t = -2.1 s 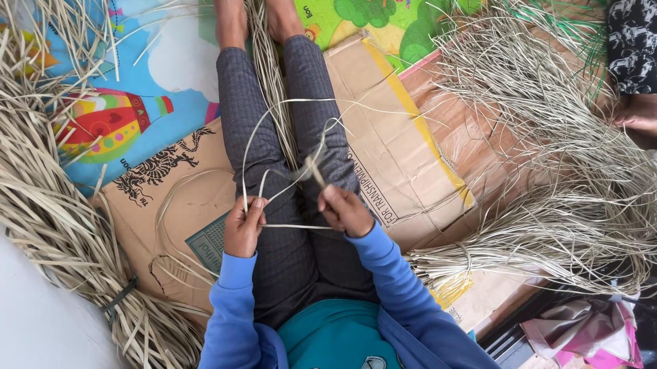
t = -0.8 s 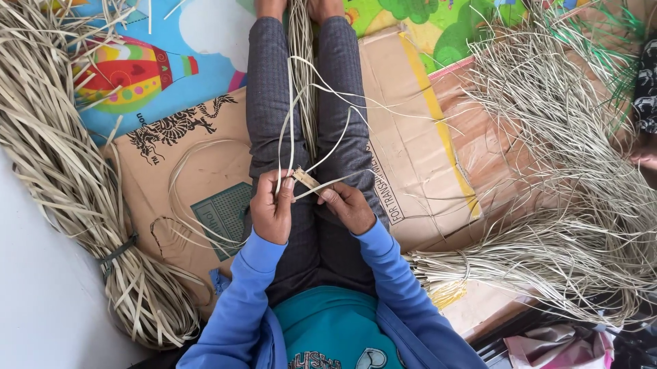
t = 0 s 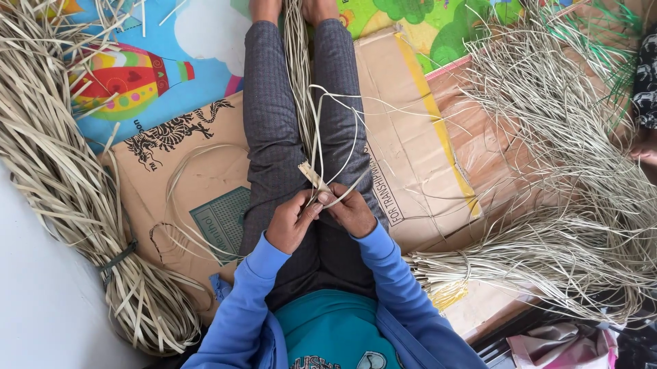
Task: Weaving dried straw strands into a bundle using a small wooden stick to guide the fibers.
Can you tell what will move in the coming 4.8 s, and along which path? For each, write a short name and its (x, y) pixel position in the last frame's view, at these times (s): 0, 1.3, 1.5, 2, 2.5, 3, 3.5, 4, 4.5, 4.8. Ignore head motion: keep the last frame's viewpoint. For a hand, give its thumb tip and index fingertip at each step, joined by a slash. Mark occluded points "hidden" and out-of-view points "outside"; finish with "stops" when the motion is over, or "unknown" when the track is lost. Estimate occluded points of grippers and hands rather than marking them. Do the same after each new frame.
small flat wooden stick: (316, 181) (310, 186) (309, 187) (309, 186) (311, 192) (364, 165) (320, 201) (364, 188) (303, 183) (311, 183)
few long dried straw strands: (313, 198) (306, 196) (306, 196) (309, 195) (312, 199) (280, 188) (316, 206) (269, 184) (308, 192) (312, 192)
left hand: (317, 205)/(321, 194) (307, 198)/(310, 207) (309, 198)/(312, 208) (312, 198)/(315, 204) (313, 201)/(317, 206) (280, 190)/(285, 199) (316, 202)/(316, 210) (259, 184)/(264, 188) (307, 193)/(305, 199) (310, 196)/(306, 199)
right hand: (323, 193)/(326, 207) (319, 198)/(321, 211) (316, 200)/(320, 214) (314, 194)/(315, 211) (325, 200)/(330, 222) (361, 184)/(363, 190) (332, 203)/(339, 228) (376, 193)/(378, 221) (314, 201)/(312, 211) (319, 195)/(315, 209)

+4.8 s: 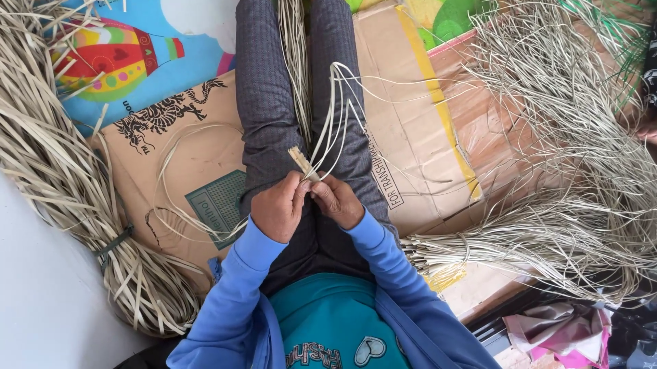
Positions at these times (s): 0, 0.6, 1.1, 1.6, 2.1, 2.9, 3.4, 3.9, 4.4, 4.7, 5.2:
small flat wooden stick: (307, 168) (311, 181) (339, 163) (303, 182) (311, 179) (362, 152) (343, 155) (328, 162) (377, 154) (417, 137) (347, 187)
few long dried straw strands: (308, 178) (317, 192) (303, 197) (314, 197) (317, 199) (242, 191) (295, 194) (327, 181) (277, 166) (276, 166) (298, 162)
left hand: (307, 182)/(302, 186) (312, 197)/(306, 206) (290, 199)/(277, 212) (311, 198)/(310, 203) (316, 200)/(303, 213) (207, 202)/(209, 198) (276, 180)/(296, 161) (330, 184)/(321, 188) (257, 169)/(253, 176) (282, 169)/(280, 176) (301, 160)/(305, 169)
right hand: (316, 181)/(312, 195) (321, 188)/(323, 206) (349, 167)/(351, 198) (308, 206)/(313, 203) (319, 184)/(321, 200) (373, 150)/(364, 179) (356, 152)/(342, 182) (334, 166)/(329, 192) (391, 148)/(378, 180) (451, 149)/(406, 156) (333, 195)/(315, 208)

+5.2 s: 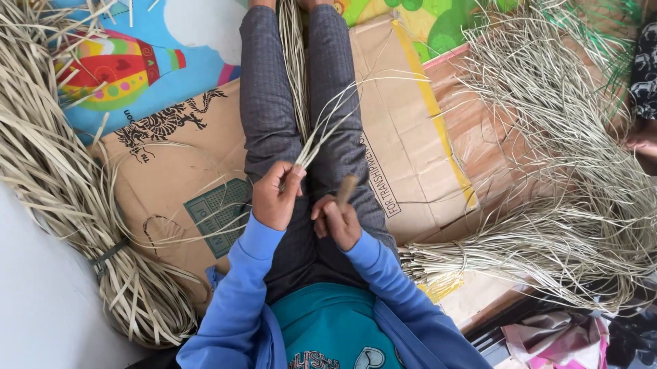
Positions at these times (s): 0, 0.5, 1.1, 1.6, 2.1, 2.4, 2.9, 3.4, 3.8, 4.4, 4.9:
small flat wooden stick: (344, 195) (363, 177) (354, 179) (419, 143) (474, 151) (468, 158) (389, 199) (378, 202) (380, 185) (391, 143) (436, 171)
few long dried straw strands: (296, 170) (319, 182) (330, 192) (344, 228) (294, 232) (299, 208) (343, 212) (334, 197) (332, 195) (344, 230) (299, 223)
left hand: (299, 168)/(303, 177) (320, 187)/(317, 192) (332, 194)/(330, 197) (350, 233)/(334, 243) (299, 243)/(289, 253) (303, 215)/(293, 224) (348, 213)/(339, 223) (341, 196)/(330, 214) (337, 192)/(328, 207) (347, 239)/(333, 249) (301, 232)/(292, 243)
right hand: (330, 203)/(312, 215) (345, 176)/(333, 170) (332, 186)/(345, 194) (404, 138)/(403, 167) (469, 140)/(456, 163) (463, 144)/(450, 147) (375, 200)/(346, 204) (359, 201)/(339, 188) (367, 186)/(344, 186) (370, 149)/(366, 155) (433, 156)/(408, 157)

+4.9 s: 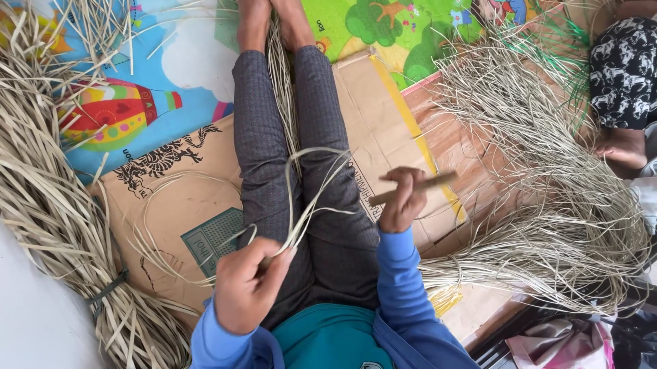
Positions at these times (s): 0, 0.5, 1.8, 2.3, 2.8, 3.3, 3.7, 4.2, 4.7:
small flat wooden stick: (413, 189) (376, 220) (343, 196) (360, 171) (387, 172) (355, 224) (354, 219) (354, 215) (352, 181)
few long dried straw strands: (287, 246) (329, 235) (326, 231) (332, 254) (293, 270) (329, 237) (331, 238) (329, 237) (339, 266)
left hand: (290, 254)/(282, 264) (326, 239)/(320, 245) (325, 235)/(318, 239) (331, 259)/(316, 273) (291, 278)/(279, 293) (326, 251)/(322, 253) (329, 239)/(319, 256) (331, 237)/(317, 261) (338, 270)/(314, 283)
right hand: (408, 175)/(387, 179) (357, 214)/(335, 218) (325, 204)/(337, 224) (343, 176)/(347, 197) (377, 163)/(366, 175) (327, 227)/(329, 235) (330, 220)/(329, 232) (330, 212)/(334, 235) (337, 184)/(332, 197)

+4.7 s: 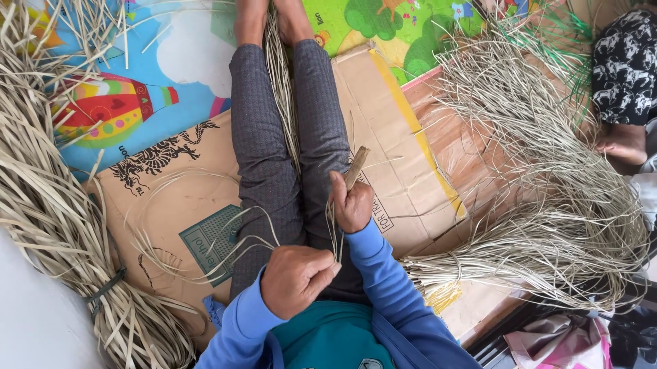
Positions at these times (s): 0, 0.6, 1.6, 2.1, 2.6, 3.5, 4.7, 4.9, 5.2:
small flat wooden stick: (351, 173) (382, 182) (346, 229) (338, 233) (330, 225) (343, 204) (396, 155) (379, 188) (362, 207)
few long dried straw strands: (337, 260) (319, 240) (312, 230) (309, 223) (306, 224) (317, 222) (286, 237) (287, 229) (294, 223)
left hand: (336, 265)/(313, 278) (317, 246)/(312, 257) (307, 227)/(303, 247) (306, 226)/(307, 224) (304, 224)/(305, 227) (317, 224)/(318, 219) (288, 238)/(284, 262) (290, 224)/(291, 246) (298, 223)/(298, 229)
right hand: (336, 176)/(331, 189) (366, 174)/(347, 180) (315, 217)/(311, 211) (321, 214)/(318, 213) (323, 218)/(327, 219) (316, 212)/(324, 218) (386, 137)/(368, 151) (375, 177)/(350, 198) (347, 209)/(328, 217)

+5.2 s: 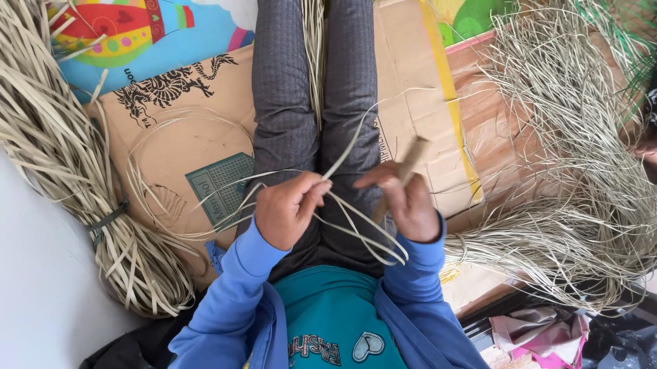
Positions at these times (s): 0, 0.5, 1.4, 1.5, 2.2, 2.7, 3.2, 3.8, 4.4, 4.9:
small flat wooden stick: (400, 179) (414, 196) (371, 168) (372, 167) (390, 186) (368, 175) (359, 172) (380, 143) (437, 162) (375, 173)
few long dried straw strands: (323, 182) (313, 172) (327, 179) (330, 178) (331, 177) (337, 178) (336, 186) (344, 201) (330, 196) (350, 199)
left hand: (329, 183)/(327, 190) (313, 169)/(320, 174) (329, 178)/(331, 180) (333, 183)/(331, 180) (327, 181)/(329, 180) (331, 180)/(332, 178) (335, 189)/(334, 187) (351, 203)/(341, 215) (334, 196)/(327, 211) (356, 203)/(352, 197)
right hand: (385, 179)/(358, 182) (395, 201)/(382, 216) (346, 175)/(346, 181) (346, 173)/(346, 180) (376, 180)/(344, 174) (345, 171)/(344, 182) (345, 165)/(344, 187) (364, 138)/(373, 163) (439, 146)/(395, 158) (360, 163)/(360, 198)

